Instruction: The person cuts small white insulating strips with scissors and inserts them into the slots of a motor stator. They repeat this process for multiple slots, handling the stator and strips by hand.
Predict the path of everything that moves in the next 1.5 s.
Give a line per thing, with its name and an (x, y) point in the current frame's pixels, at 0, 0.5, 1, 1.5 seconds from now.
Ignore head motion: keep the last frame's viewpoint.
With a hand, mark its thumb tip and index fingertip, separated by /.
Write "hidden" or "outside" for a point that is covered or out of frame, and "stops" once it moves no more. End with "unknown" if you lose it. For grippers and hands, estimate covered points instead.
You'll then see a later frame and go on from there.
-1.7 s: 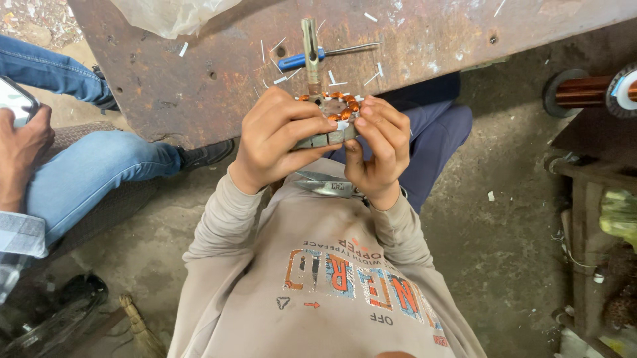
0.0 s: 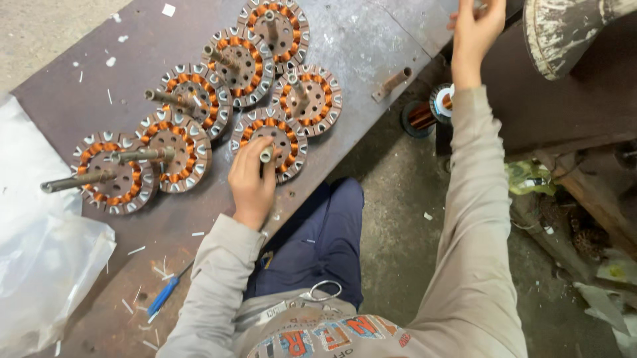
copper-wound motor stator with shaft: (269, 144) (276, 136) (263, 155) (234, 192)
copper-wound motor stator with shaft: hidden hidden (475, 49) (237, 277)
left hand: (274, 152)/(268, 138) (286, 145)/(275, 129) (272, 156)/(247, 137) (239, 279)/(212, 264)

